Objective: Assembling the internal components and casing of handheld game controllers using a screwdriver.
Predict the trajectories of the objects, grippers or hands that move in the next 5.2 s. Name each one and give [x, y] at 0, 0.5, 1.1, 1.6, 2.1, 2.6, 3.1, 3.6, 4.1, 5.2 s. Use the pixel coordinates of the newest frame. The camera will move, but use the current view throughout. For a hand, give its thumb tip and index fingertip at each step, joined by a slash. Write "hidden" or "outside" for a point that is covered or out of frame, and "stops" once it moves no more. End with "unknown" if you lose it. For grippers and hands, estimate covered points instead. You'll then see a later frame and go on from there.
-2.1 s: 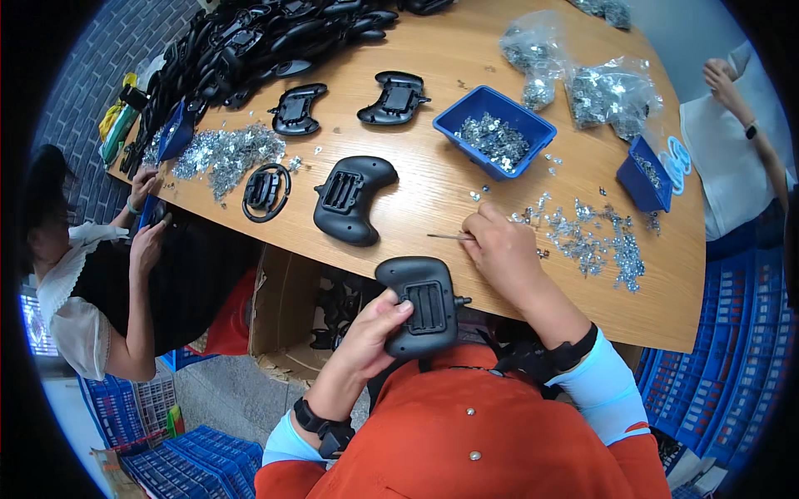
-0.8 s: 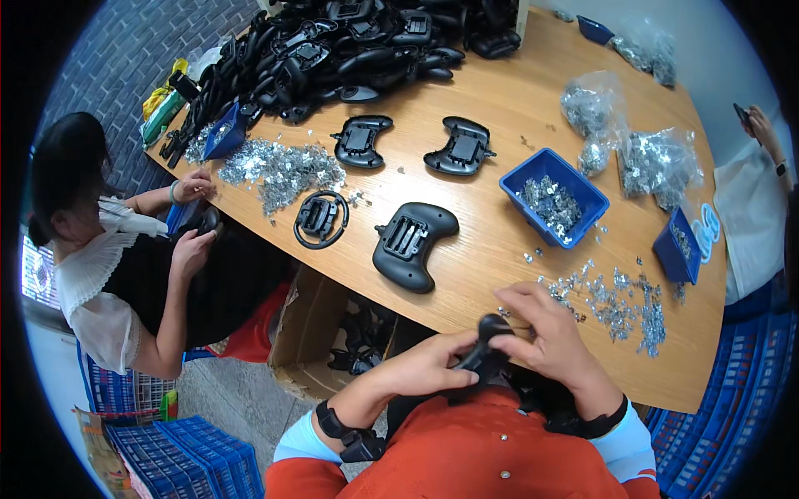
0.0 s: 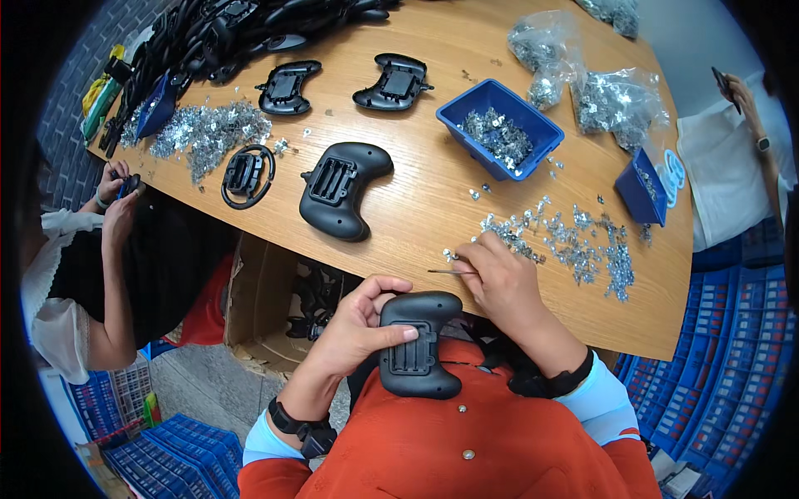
black game controller shell: [415, 344] [435, 315] [446, 257] [444, 254] [444, 251] [447, 254] [449, 253] [449, 252] [454, 253] [447, 254]
small blue-handled screwdriver: [459, 272] [516, 275] [495, 303] [485, 305] [463, 316] [485, 310] [478, 313] [474, 304] [466, 307] [512, 280]
small metal battery contact: hidden [498, 258] [466, 283] [466, 287] [448, 294] [463, 283] [461, 286] [463, 287] hidden [455, 281]
left hand: [415, 333]/[409, 287] [428, 316]/[424, 270] [441, 277]/[422, 243] [436, 271]/[420, 239] [437, 269]/[423, 239] [438, 268]/[423, 236] [442, 268]/[426, 237] [444, 267]/[429, 233] [448, 268]/[434, 236] [436, 268]/[420, 233]
right hand: [460, 265]/[463, 256] [507, 269]/[513, 262] [472, 301]/[471, 288] [469, 295]/[468, 280] [455, 301]/[455, 284] [471, 289]/[471, 280] [470, 297]/[473, 283] [469, 289]/[473, 279] [472, 294]/[471, 281] [487, 285]/[494, 267]

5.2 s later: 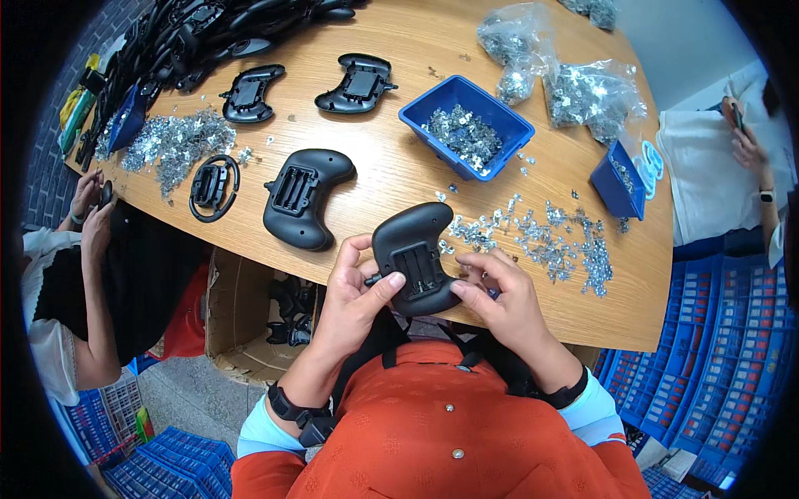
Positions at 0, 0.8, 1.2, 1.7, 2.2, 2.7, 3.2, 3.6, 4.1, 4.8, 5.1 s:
black game controller shell: [413, 259] [413, 267] [417, 268] [412, 269] [427, 270] [392, 314] [406, 348] [409, 343] [418, 331] [427, 288] [447, 297]
small blue-handled screwdriver: [482, 283] [468, 288] [472, 289] [470, 289] [488, 293] [455, 343] [456, 348] [461, 354] [446, 329] [592, 240] [546, 267]
small metal battery contact: [423, 287] [418, 296] [423, 300] [420, 300] [436, 302] hidden hidden hidden hidden hidden hidden
left hand: [402, 275]/[385, 239] [412, 308]/[398, 267] [421, 309]/[405, 254] [419, 311]/[400, 262] [428, 316]/[411, 257] [410, 321]/[379, 273] [423, 339]/[385, 309] [429, 339]/[387, 305] [425, 329]/[397, 303] [417, 315]/[400, 264] [437, 321]/[427, 270]
right hand: [457, 289]/[463, 270] [439, 302]/[439, 300] [444, 305]/[441, 304] [444, 304]/[441, 301] [455, 312]/[455, 302] [433, 356]/[436, 323] [438, 356]/[428, 311] [442, 350]/[438, 319] [447, 341]/[444, 317] [583, 239]/[588, 237] [522, 272]/[525, 264]

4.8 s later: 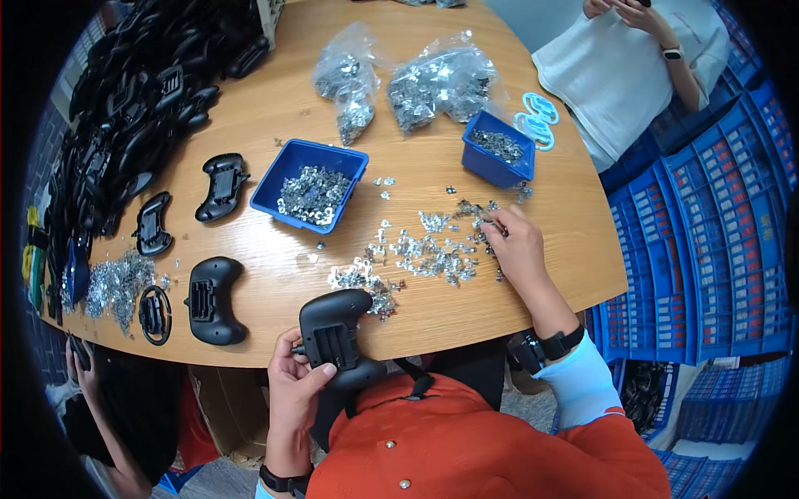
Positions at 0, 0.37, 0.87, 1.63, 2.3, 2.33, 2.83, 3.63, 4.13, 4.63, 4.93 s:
black game controller shell: [336, 341] [355, 342] [339, 347] [341, 347] [348, 351] [348, 351] [349, 360] [354, 358] [353, 354] stops
small blue-handled screwdriver: [492, 223] [439, 276] [443, 278] [425, 274] [402, 283] [398, 285] [373, 325] [372, 323] [377, 308] [378, 318] [381, 307]
small metal battery contact: hidden [407, 289] [427, 273] [415, 278] [368, 311] [365, 314] [344, 337] [345, 334] [349, 327] stops
left hand: [333, 368]/[307, 328] [352, 367]/[331, 325] [337, 370]/[315, 329] [339, 371]/[319, 327] [345, 372]/[323, 326] [347, 372]/[325, 325] [349, 378]/[330, 333] [344, 367]/[329, 323] [333, 357]/[325, 320] stops
right hand: [482, 227]/[488, 221] [418, 292]/[418, 283] [433, 281]/[432, 272] [424, 282]/[423, 272] [375, 311]/[379, 311] [371, 315]/[375, 315] [356, 333]/[357, 327] [356, 335]/[366, 329] [359, 330]/[364, 326] [358, 328]/[365, 324] [361, 325]/[369, 320]

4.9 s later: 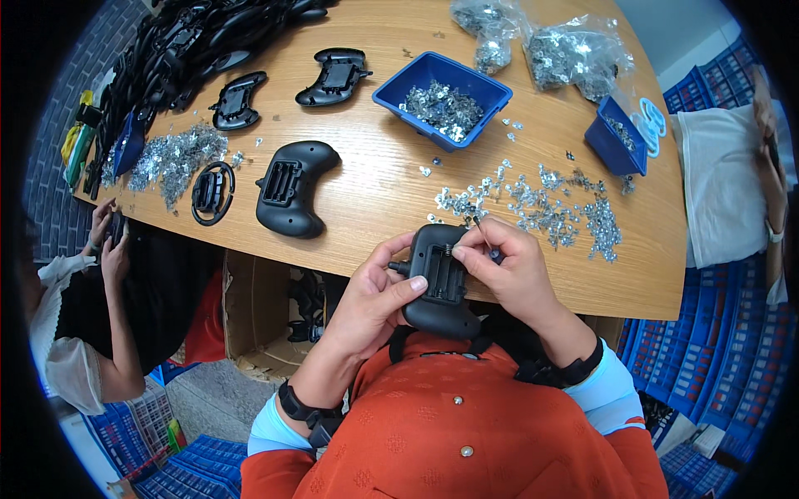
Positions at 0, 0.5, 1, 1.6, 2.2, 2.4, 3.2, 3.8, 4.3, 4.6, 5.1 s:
black game controller shell: [441, 281] [443, 284] [439, 279] [439, 288] [430, 296] [434, 296] [427, 303] [422, 301] [423, 291] [415, 276] [414, 276]
small blue-handled screwdriver: [487, 242] [454, 264] [466, 263] [489, 235] [476, 254] [482, 251] [471, 261] [469, 263] [467, 256] [435, 274] [428, 265]
left hand: [424, 277]/[415, 238] [429, 284]/[419, 242] [426, 285]/[412, 235] [425, 270]/[419, 236] [420, 276]/[410, 244] [422, 280]/[414, 244] [409, 282]/[409, 250] [416, 281]/[407, 247] [408, 272]/[407, 242] [401, 268]/[389, 237] [402, 268]/[391, 241]
right hand: [460, 254]/[469, 252] [458, 263]/[464, 259] [454, 262]/[458, 253] [465, 244]/[467, 232] [456, 262]/[463, 244] [461, 259]/[468, 244] [452, 263]/[463, 252] [452, 263]/[463, 254] [462, 261]/[473, 242] [461, 295]/[446, 272] [460, 297]/[437, 266]

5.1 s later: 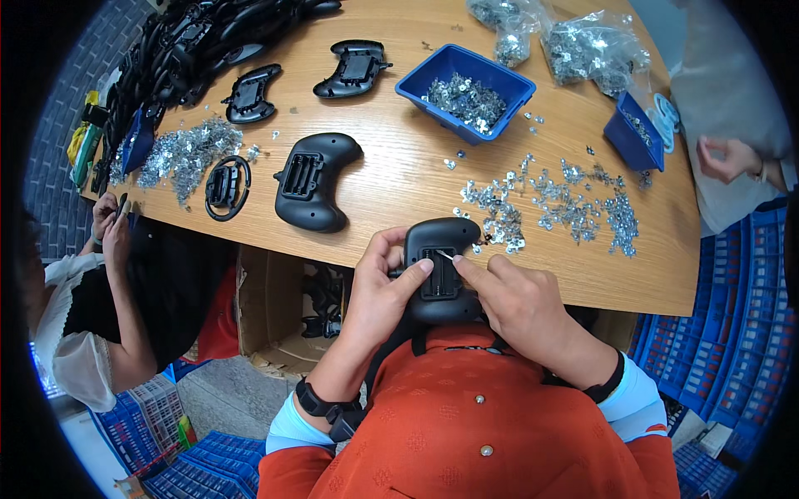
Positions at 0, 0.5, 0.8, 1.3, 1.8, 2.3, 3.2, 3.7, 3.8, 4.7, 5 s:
black game controller shell: [438, 271] [438, 269] [435, 272] [446, 291] [406, 293] [399, 297] [460, 261] [463, 261] [463, 260] [442, 256] [442, 256]
small blue-handled screwdriver: [454, 259] [454, 259] [447, 263] [504, 249] [472, 251] [440, 256] [609, 248] [599, 247] [588, 248] [546, 226] [506, 236]
left hand: [427, 263]/[414, 236] [429, 261]/[417, 232] [426, 265]/[412, 234] [434, 275]/[425, 241] [399, 256]/[440, 260] [367, 253]/[422, 278] [450, 268]/[427, 219] [454, 268]/[429, 223] [453, 268]/[429, 225] [430, 264]/[406, 221] [431, 264]/[407, 221]
right hand: [486, 291]/[464, 260] [482, 294]/[461, 260] [476, 289]/[459, 259] [499, 243]/[479, 243] [453, 272]/[455, 225] [439, 276]/[445, 228] [600, 253]/[607, 252] [590, 252]/[595, 242] [581, 247]/[584, 237] [551, 237]/[553, 225] [510, 245]/[512, 233]

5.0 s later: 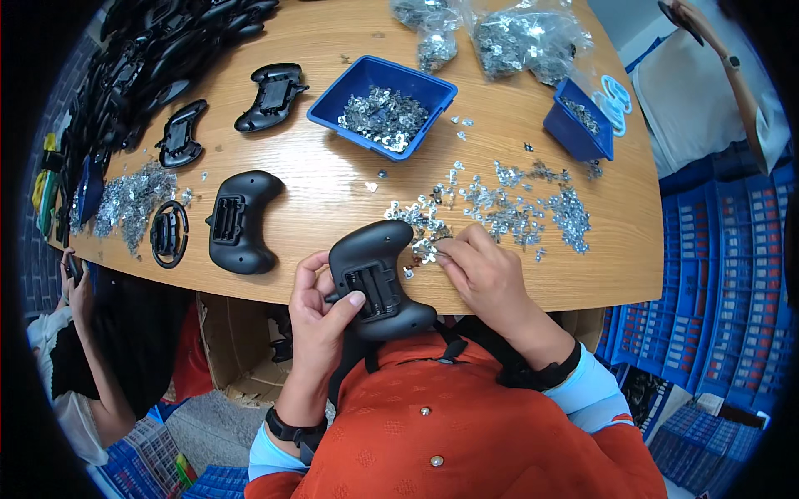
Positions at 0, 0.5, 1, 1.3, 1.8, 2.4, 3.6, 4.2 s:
black game controller shell: [373, 284] [374, 284] [323, 277] [342, 275] [360, 275] hidden [366, 267] [369, 264]
small blue-handled screwdriver: [441, 253] [455, 249] [412, 313] [424, 341] [418, 344] [388, 343] [388, 324] [393, 321]
small metal battery contact: hidden hidden [406, 276] [417, 308] [405, 310] [378, 306] [380, 303] [382, 298]
left hand: [362, 294]/[335, 252] [362, 295]/[336, 251] [315, 290]/[284, 257] [324, 287]/[299, 253] [342, 288]/[322, 252] unknown
right hand: [446, 262]/[446, 249] [464, 259]/[462, 249] [425, 305]/[416, 282] [436, 320]/[424, 309] [414, 322]/[408, 309] [391, 316]/[375, 308] [396, 312]/[385, 308] [399, 309]/[386, 301]

